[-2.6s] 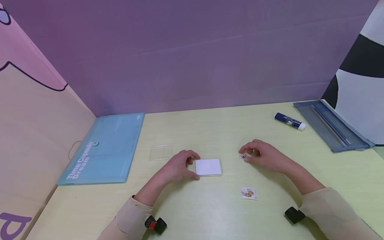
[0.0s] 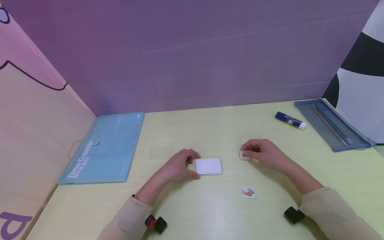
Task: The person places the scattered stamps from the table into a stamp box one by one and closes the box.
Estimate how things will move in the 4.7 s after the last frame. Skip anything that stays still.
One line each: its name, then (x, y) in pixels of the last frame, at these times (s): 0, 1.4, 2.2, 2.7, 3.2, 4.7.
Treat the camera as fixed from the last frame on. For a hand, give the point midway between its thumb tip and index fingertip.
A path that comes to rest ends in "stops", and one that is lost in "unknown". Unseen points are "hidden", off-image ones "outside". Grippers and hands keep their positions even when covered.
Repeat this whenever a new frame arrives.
small tan stamp: (244, 155) (228, 159) (219, 161) (215, 164) stops
right hand: (248, 152) (232, 155) (224, 157) (220, 160) (220, 161) (224, 159)

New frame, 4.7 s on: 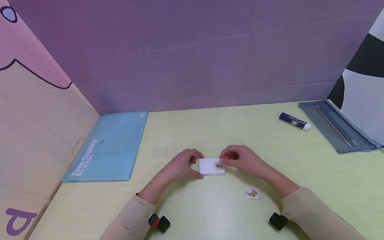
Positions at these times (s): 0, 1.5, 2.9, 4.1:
right hand: (228, 160) (245, 171) (259, 185) (259, 190)

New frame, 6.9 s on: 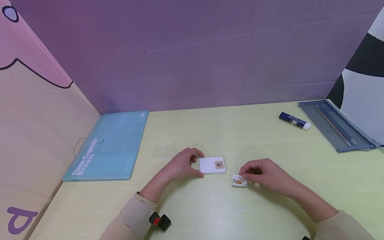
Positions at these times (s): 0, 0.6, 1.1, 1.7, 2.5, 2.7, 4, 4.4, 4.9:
white stamp with orange picture: (239, 181) (234, 176) (230, 173) (224, 170) (218, 166) (217, 165) (209, 164) stops
right hand: (247, 174) (242, 170) (237, 167) (231, 164) (226, 160) (225, 159) (217, 158) stops

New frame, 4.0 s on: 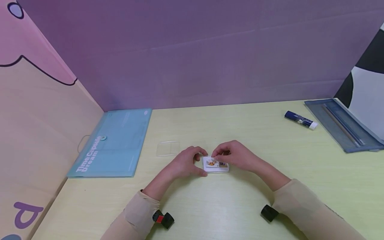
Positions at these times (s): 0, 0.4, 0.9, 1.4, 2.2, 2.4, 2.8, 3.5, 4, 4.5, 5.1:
left hand: (214, 164) (214, 164) (214, 164) (214, 163) (209, 157) (202, 152) (191, 146) (174, 140) (169, 141) (168, 144) (169, 147)
right hand: (220, 157) (219, 158) (220, 158) (219, 156) (213, 147) (209, 146) (203, 145) (194, 145) (190, 144) (188, 145) (187, 146)

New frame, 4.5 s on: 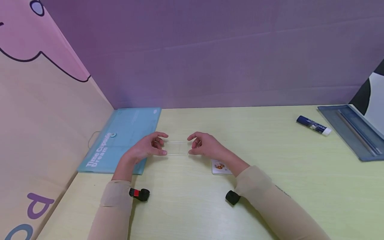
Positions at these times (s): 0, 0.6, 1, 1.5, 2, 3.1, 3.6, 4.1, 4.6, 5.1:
clear plastic box lid: (178, 149) (178, 148) (178, 149) (178, 149) (179, 149) (194, 148) (205, 152) (213, 156) (220, 159) (223, 162)
left hand: (176, 144) (177, 147) (177, 148) (177, 149) (178, 148) (192, 147) (202, 151) (209, 155) (214, 159) (218, 161)
right hand: (196, 145) (195, 146) (194, 147) (194, 148) (196, 147) (211, 147) (222, 151) (230, 156) (235, 159) (239, 161)

